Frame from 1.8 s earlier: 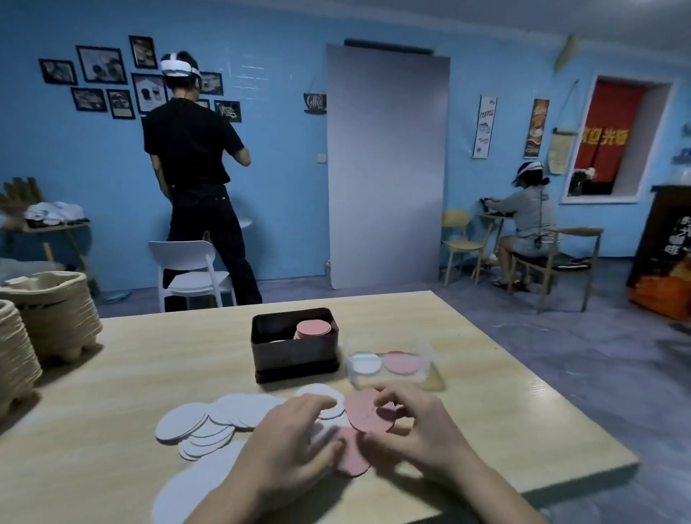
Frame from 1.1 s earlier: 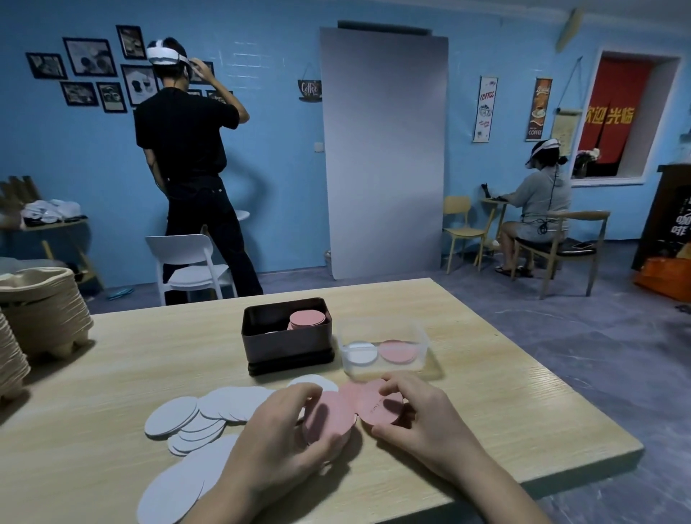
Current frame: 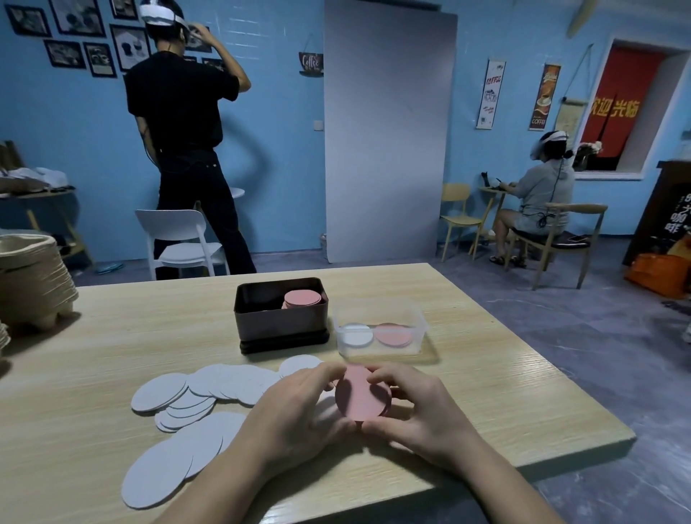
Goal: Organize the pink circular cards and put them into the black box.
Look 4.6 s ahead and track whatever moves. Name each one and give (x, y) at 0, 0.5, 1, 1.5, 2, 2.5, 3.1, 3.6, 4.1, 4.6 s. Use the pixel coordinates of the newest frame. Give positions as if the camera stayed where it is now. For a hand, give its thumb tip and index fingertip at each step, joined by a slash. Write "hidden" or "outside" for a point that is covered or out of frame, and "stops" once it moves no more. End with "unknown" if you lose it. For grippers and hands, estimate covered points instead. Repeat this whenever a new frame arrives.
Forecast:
stack of pink circular cards: (363, 393) (372, 387) (390, 372) (385, 371) (361, 372) (351, 378) (354, 377) (349, 382) (334, 369) (314, 296)
pink circular card: hidden hidden (354, 379) (334, 380) (315, 377) (343, 379) hidden hidden hidden hidden
left hand: (357, 424)/(348, 371) (359, 416)/(355, 368) (372, 391)/(350, 361) (343, 398)/(334, 357) (319, 394)/(313, 357) (339, 403)/(330, 377) (337, 397)/(337, 384) (333, 404)/(338, 382) (317, 390)/(321, 363) (249, 336)/(251, 311)
right hand: (363, 423)/(367, 380) (368, 411)/(371, 370) (380, 391)/(389, 360) (377, 391)/(385, 360) (357, 393)/(359, 359) (350, 401)/(351, 370) (351, 400)/(364, 381) (348, 411)/(362, 387) (333, 392)/(351, 376) (311, 311)/(328, 304)

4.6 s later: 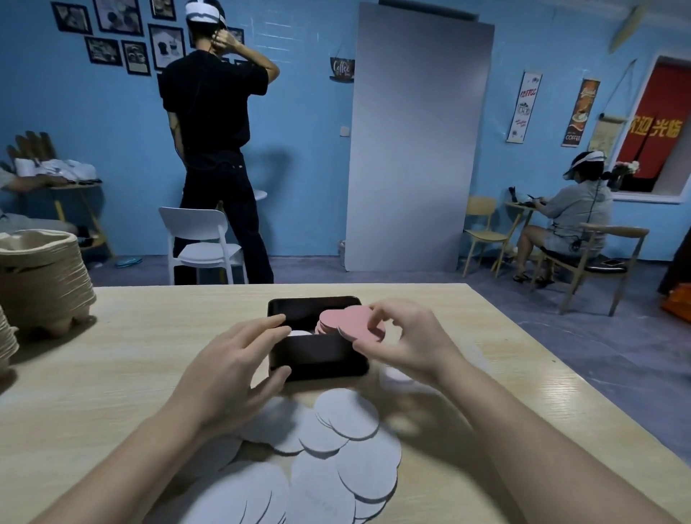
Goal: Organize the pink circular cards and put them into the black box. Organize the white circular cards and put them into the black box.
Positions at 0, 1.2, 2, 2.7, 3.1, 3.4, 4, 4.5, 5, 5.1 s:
stack of pink circular cards: (362, 324) (333, 315) stops
stack of white circular cards: hidden hidden (222, 417) (228, 417) (220, 408) (206, 419) (243, 397) (226, 400) (237, 392) (242, 391)
white circular card: hidden hidden (173, 426) (175, 426) (198, 411) (203, 420) hidden hidden hidden hidden
white circular card: hidden hidden hidden hidden hidden hidden (176, 408) (222, 401) hidden hidden
left hand: (285, 367)/(286, 335) (251, 361)/(254, 334) (176, 452)/(183, 398) (176, 446)/(168, 410) (198, 444)/(199, 390) (208, 447)/(207, 397) (183, 432)/(178, 369) (228, 433)/(220, 373) (224, 416)/(218, 386) (227, 418)/(223, 387)
right hand: (358, 343)/(376, 334) (329, 303)/(340, 309) (218, 419)/(225, 405) (234, 420)/(237, 405) (211, 430)/(209, 381) (206, 443)/(214, 406) (248, 419)/(250, 385) (234, 422)/(237, 399) (241, 419)/(252, 396) (242, 421)/(253, 396)

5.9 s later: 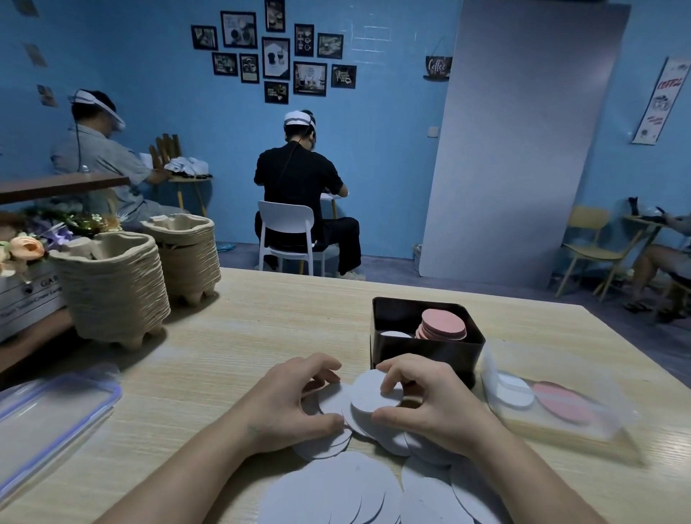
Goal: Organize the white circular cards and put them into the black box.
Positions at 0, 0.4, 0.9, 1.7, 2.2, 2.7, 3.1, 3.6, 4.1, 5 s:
stack of white circular cards: (376, 391) (376, 391) (357, 388) (380, 380) (395, 395) (400, 393) (398, 395) (400, 396) (401, 392) (394, 381)
white circular card: (325, 403) (310, 376) (347, 385) hidden hidden hidden hidden hidden hidden hidden
white circular card: hidden hidden hidden hidden hidden (335, 407) (335, 407) (327, 384) (347, 370) (390, 381)
left hand: (341, 419)/(342, 364) (309, 392)/(304, 356) (343, 411)/(337, 368) (363, 395)/(359, 374) (359, 426)/(358, 377) (357, 429)/(361, 366) (355, 435)/(362, 369) (328, 399)/(329, 353) (352, 390)/(341, 344) (369, 395)/(360, 355)
right hand: (373, 415)/(387, 397) (373, 415)/(388, 396) (353, 417)/(363, 374) (377, 408)/(394, 384) (392, 421)/(400, 391) (398, 420)/(407, 392) (395, 422)/(405, 396) (396, 423)/(407, 396) (396, 417)/(407, 390) (392, 409)/(405, 385)

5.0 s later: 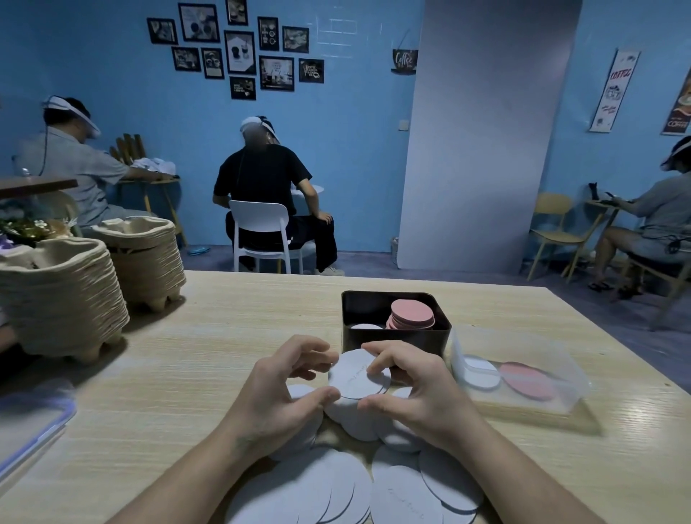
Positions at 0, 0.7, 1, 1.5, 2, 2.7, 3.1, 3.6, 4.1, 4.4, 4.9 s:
stack of white circular cards: (360, 374) (358, 392) (361, 386) (377, 289) (367, 310) (367, 324) stops
stack of white circular cards: hidden hidden hidden hidden hidden (367, 417) (367, 417) (371, 412) (370, 398) (355, 389) (357, 379)
white circular card: hidden hidden hidden hidden hidden (343, 402) (343, 402) (332, 395) (330, 381) (351, 388) hidden
left hand: (336, 390)/(326, 350) (343, 407)/(337, 358) (343, 406)/(336, 356) (331, 387)/(327, 360) (336, 387)/(332, 356) (329, 393)/(327, 379) (342, 421)/(347, 371) (335, 414)/(328, 375) (329, 401)/(320, 361) (350, 413)/(341, 366) (342, 398)/(335, 352)
right hand: (359, 401)/(372, 377) (354, 420)/(370, 396) (358, 416)/(370, 392) (370, 307)/(383, 290) (357, 326)/(375, 309) (375, 350)/(381, 341) (365, 441)/(371, 407) (359, 439)/(372, 407) (357, 425)/(367, 386) (349, 418)/(359, 368) (352, 408)/(364, 364)

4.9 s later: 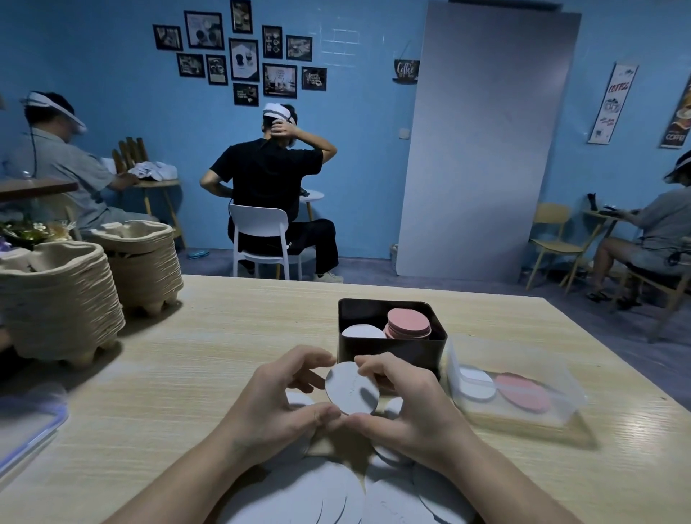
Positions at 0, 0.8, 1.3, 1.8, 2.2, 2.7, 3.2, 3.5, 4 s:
stack of white circular cards: (352, 388) (405, 394) (428, 410) (423, 414) (423, 412) (412, 413) (403, 411) (409, 407) (415, 411)
white circular card: hidden (396, 440) (396, 440) (369, 430) (350, 410) (380, 407) (401, 411) hidden hidden
left hand: (336, 407)/(330, 360) (383, 409)/(380, 366) (402, 464)/(398, 387) (363, 446)/(374, 380) (346, 427)/(355, 368) (370, 429)/(369, 371) (396, 431)/(395, 396) (389, 421)/(389, 386) (396, 428)/(394, 393)
right hand: (346, 417)/(359, 373) (405, 423)/(418, 383) (427, 438)/(438, 405) (425, 441)/(434, 407) (424, 441)/(433, 406) (412, 442)/(419, 400) (404, 438)/(414, 403) (410, 436)/(421, 395) (416, 440)/(424, 402)

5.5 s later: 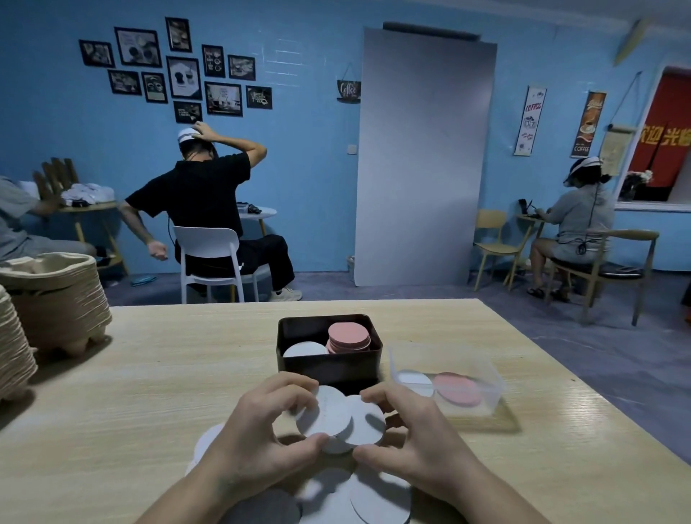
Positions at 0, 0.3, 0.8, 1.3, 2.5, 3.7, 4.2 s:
white circular card: (323, 412) (337, 422) hidden hidden hidden hidden hidden
white circular card: hidden hidden hidden (331, 431) (311, 398) (351, 415) hidden
left hand: (325, 437)/(314, 417) (343, 448)/(331, 421) (333, 439)/(327, 423) (338, 452)/(333, 399) (319, 422)/(307, 409) (335, 432)/(334, 404) (342, 440)/(335, 407)
right hand: (356, 449)/(362, 405) (347, 450)/(355, 427) (350, 451)/(365, 423) (361, 442)/(378, 420) (367, 440)/(385, 422) (353, 448)/(376, 422) (350, 449)/(363, 423)

